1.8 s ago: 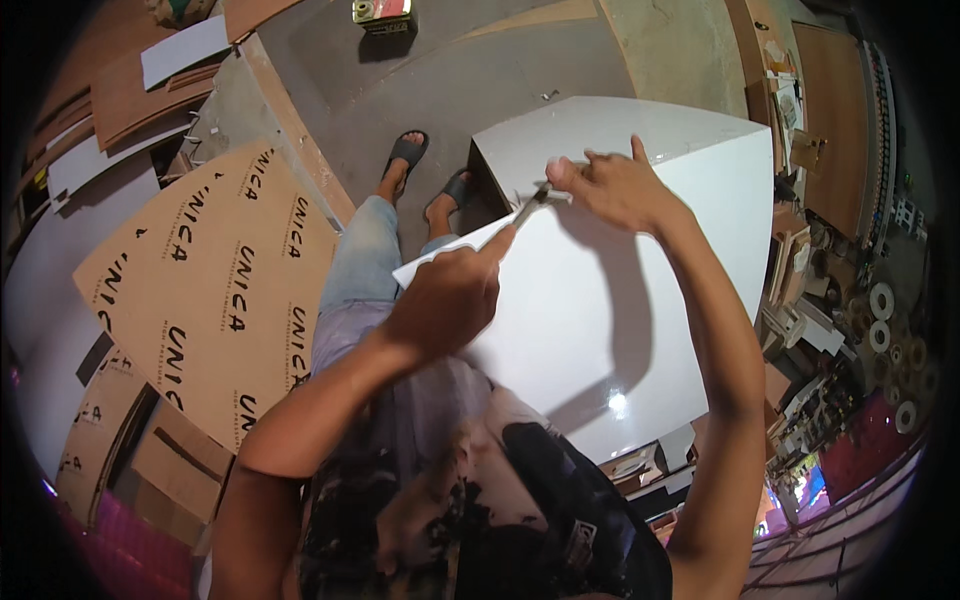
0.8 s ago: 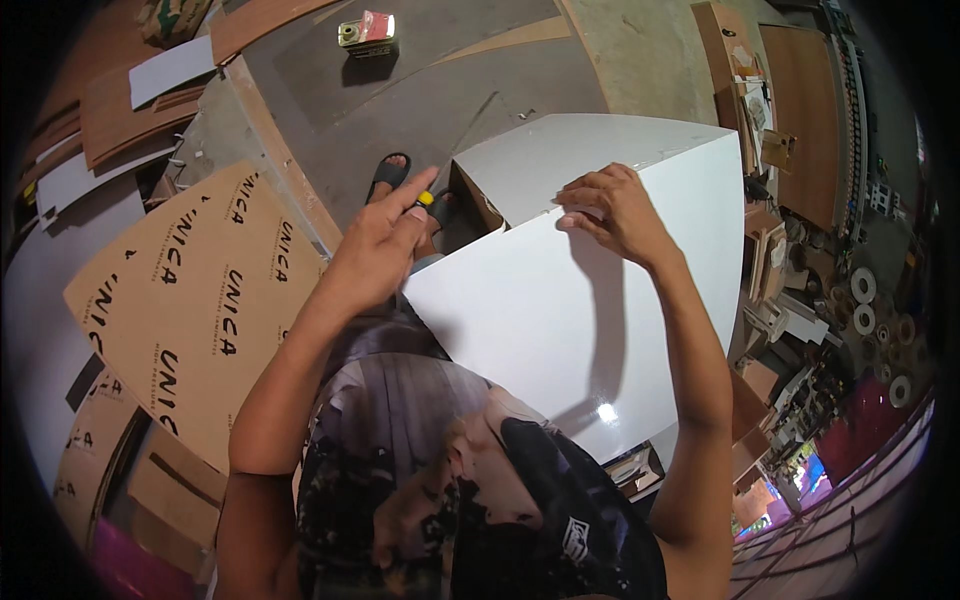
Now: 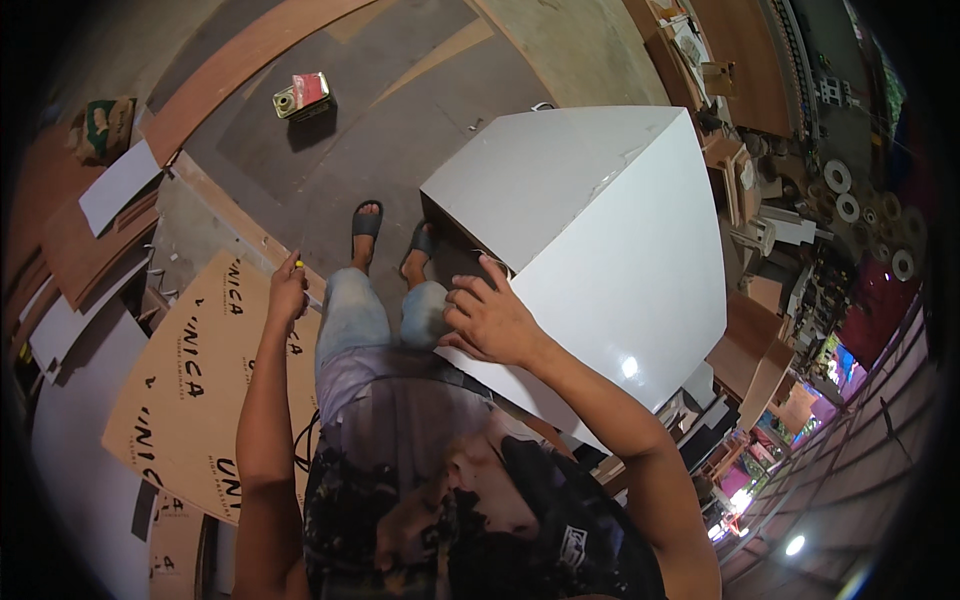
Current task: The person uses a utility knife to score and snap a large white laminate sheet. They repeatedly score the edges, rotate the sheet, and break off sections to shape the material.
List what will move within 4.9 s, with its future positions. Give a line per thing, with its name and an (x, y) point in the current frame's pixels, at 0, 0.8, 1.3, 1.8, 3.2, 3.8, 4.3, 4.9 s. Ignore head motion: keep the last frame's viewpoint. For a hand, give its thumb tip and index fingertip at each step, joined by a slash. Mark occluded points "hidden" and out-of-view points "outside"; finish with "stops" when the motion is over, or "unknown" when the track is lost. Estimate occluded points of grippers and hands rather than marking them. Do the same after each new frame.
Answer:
metal file with yellow and black handle: (298, 262) (355, 220) (458, 226) (491, 217) (661, 301) (660, 317) (652, 312) (656, 350)
left hand: (301, 268)/(298, 251) (353, 241)/(352, 222) (460, 272)/(444, 250) (504, 253)/(482, 241) (652, 312)/(642, 308) (650, 325)/(637, 322) (638, 320)/(625, 325) (642, 357)/(636, 360)
right hand: (443, 341)/(455, 315) (606, 227)/(598, 197) (556, 271)/(592, 237) (510, 296)/(563, 277) (576, 417)/(581, 408) (492, 536)/(485, 528) (546, 533)/(539, 530) (591, 522)/(588, 513)

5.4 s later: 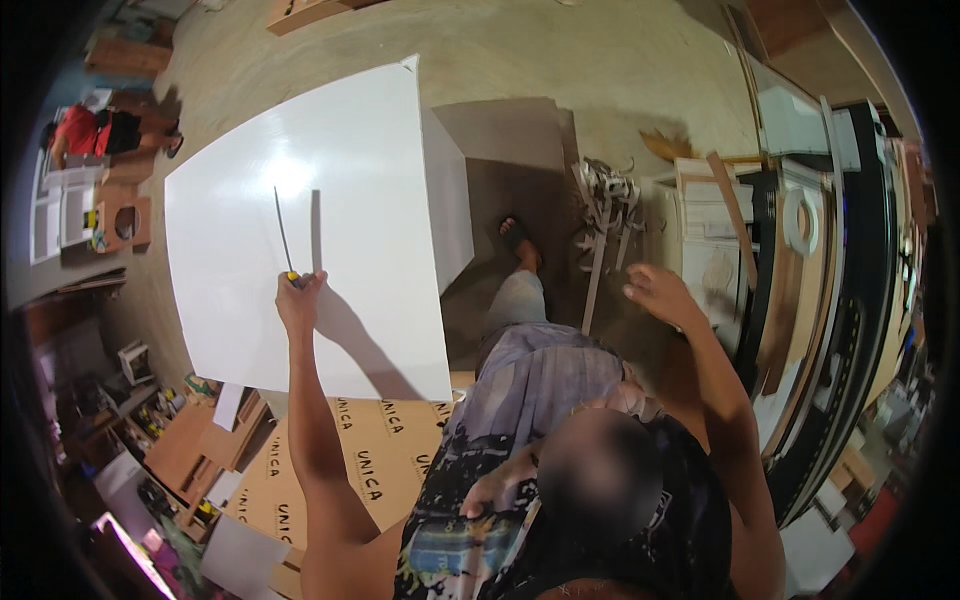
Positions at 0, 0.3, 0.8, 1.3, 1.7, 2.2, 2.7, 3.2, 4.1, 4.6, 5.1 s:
metal file with yellow and black handle: (288, 255) (295, 254) (290, 270) (377, 89) (394, 85) (405, 91) (407, 98) (419, 99) (411, 103) (370, 73) (399, 115)
small white laminate chip: (411, 63) (411, 63) (555, 95) hidden hidden hidden hidden hidden hidden hidden hidden
left hand: (320, 274)/(301, 285) (328, 274)/(309, 286) (318, 282)/(305, 297) (378, 107)/(372, 118) (394, 104)/(390, 105) (404, 118)/(397, 103) (411, 131)/(398, 107) (422, 131)/(409, 109) (414, 121)/(406, 108) (374, 86)/(380, 100) (393, 125)/(393, 149)
right hand: (627, 292)/(631, 273) (478, 69)/(483, 91) (559, 89)/(560, 104) (537, 127)/(535, 123) (420, 99)/(410, 107) (426, 96)/(415, 101) (437, 98)/(427, 104) (431, 87)/(425, 93) (414, 93)/(420, 112) (437, 60)/(433, 88) (411, 70)/(411, 77)

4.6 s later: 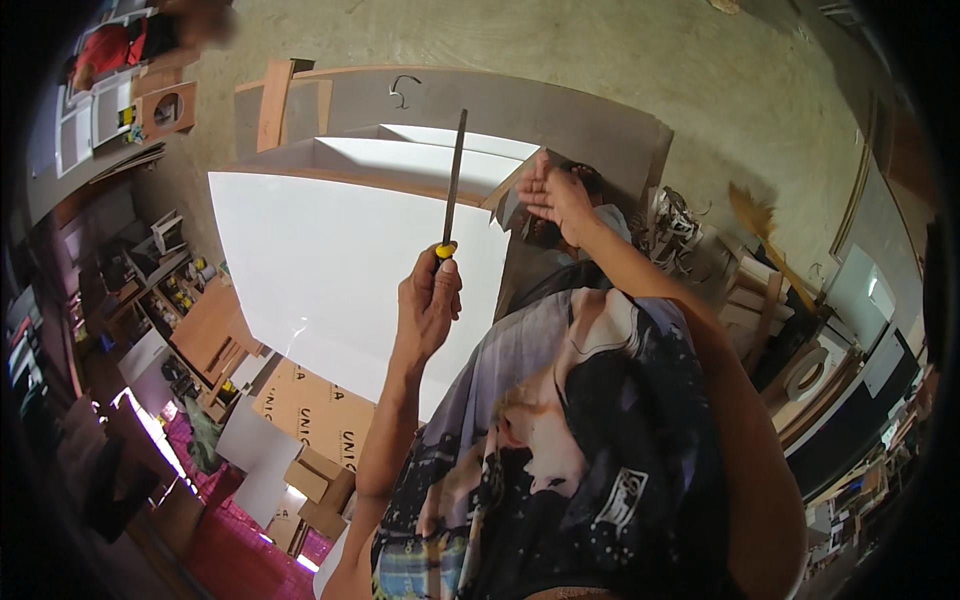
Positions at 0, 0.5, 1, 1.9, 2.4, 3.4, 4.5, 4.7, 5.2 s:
metal file with yellow and black handle: (450, 210) (476, 239) (485, 233) (481, 248) (479, 261) (472, 285) (414, 278) (417, 309) (473, 303)
left hand: (452, 259)/(458, 251) (468, 270)/(464, 277) (483, 260)/(470, 274) (478, 273)/(467, 285) (474, 294)/(463, 307) (466, 319)/(455, 329) (421, 327)/(427, 323) (422, 357)/(423, 342) (460, 352)/(466, 341)
right hand: (536, 156)/(522, 178) (500, 165)/(500, 164) (505, 155)/(506, 161) (501, 179)/(509, 185) (504, 192)/(510, 196) (497, 218)/(509, 214) (411, 185)/(425, 181) (415, 216)/(427, 213) (493, 229)/(502, 231)

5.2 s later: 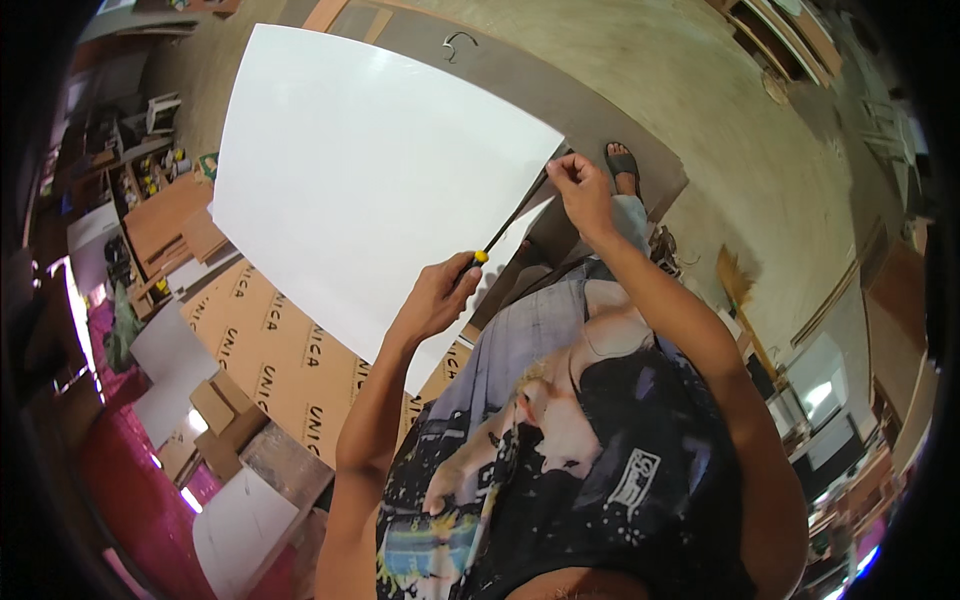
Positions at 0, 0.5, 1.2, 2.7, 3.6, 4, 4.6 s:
metal file with yellow and black handle: (504, 225) (510, 209) (494, 219) (487, 248) (485, 268) (486, 260) (478, 277)
left hand: (478, 267)/(480, 263) (497, 236)/(485, 242) (481, 246)/(466, 256) (472, 274)/(459, 281) (476, 292)/(463, 294) (471, 285)/(462, 295) (468, 299)/(455, 304)
right hand: (549, 164)/(553, 171) (553, 160)/(554, 159) (542, 177)/(540, 169) (531, 202)/(533, 201) (522, 218)/(527, 222) (528, 215)/(529, 212) (512, 226)/(517, 226)

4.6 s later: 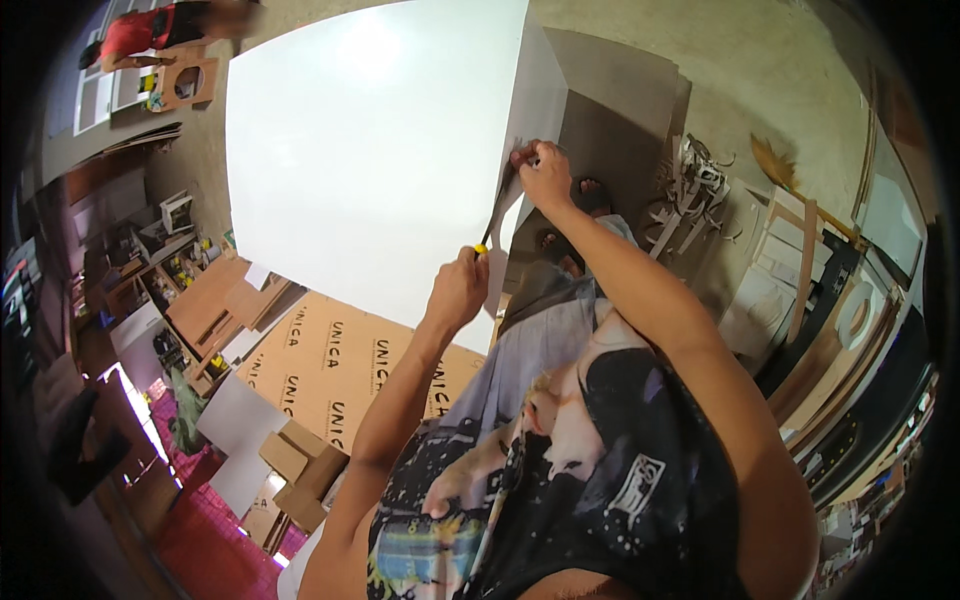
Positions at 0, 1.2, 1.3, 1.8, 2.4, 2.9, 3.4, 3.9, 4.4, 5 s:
metal file with yellow and black handle: (492, 223) (490, 241) (484, 252) (492, 257) (491, 264) (439, 226) (460, 201) (452, 197) (401, 138) (402, 154)
narrow white laminate strip: (507, 225) (507, 225) (507, 225) (507, 261) (502, 277) (512, 259) (678, 265) hidden hidden hidden
left hand: (485, 249)/(474, 262) (481, 272)/(471, 282) (476, 284)/(466, 294) (482, 287)/(470, 294) (477, 301)/(466, 309) (457, 271)/(436, 274) (492, 253)/(457, 244) (470, 239)/(459, 248) (454, 166)/(431, 177) (459, 174)/(431, 185)
right hand: (512, 156)/(520, 156) (515, 171)/(523, 174) (508, 183)/(519, 184) (518, 191)/(523, 195) (513, 213)/(517, 215) (535, 232)/(537, 220) (692, 246)/(704, 249) (706, 300)/(711, 304) (693, 161)/(697, 159) (606, 32)/(603, 31)

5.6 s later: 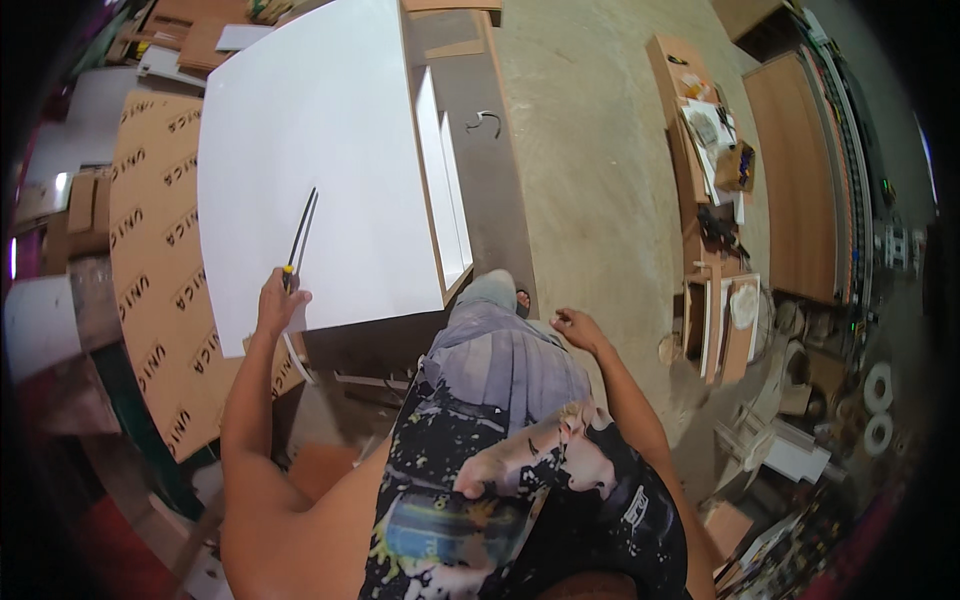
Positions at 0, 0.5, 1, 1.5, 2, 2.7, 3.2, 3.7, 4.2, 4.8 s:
metal file with yellow and black handle: (297, 244) (304, 241) (271, 326) (405, 341) (378, 308) (378, 315) (387, 318) (401, 320) (395, 310) (397, 312)
left hand: (304, 294)/(289, 284) (318, 300)/(297, 282) (308, 322)/(295, 344) (420, 334)/(423, 335) (399, 304)/(388, 311) (401, 308)/(393, 309) (407, 313)/(400, 318) (423, 308)/(414, 322) (421, 300)/(410, 309) (420, 299)/(409, 310)
right hand: (549, 322)/(556, 313) (432, 233)/(419, 222) (426, 294)/(405, 312) (368, 312)/(356, 333) (343, 314)/(344, 315) (356, 340)/(353, 310) (365, 343)/(363, 312) (376, 342)/(380, 319) (369, 343)/(367, 312) (375, 343)/(369, 310)

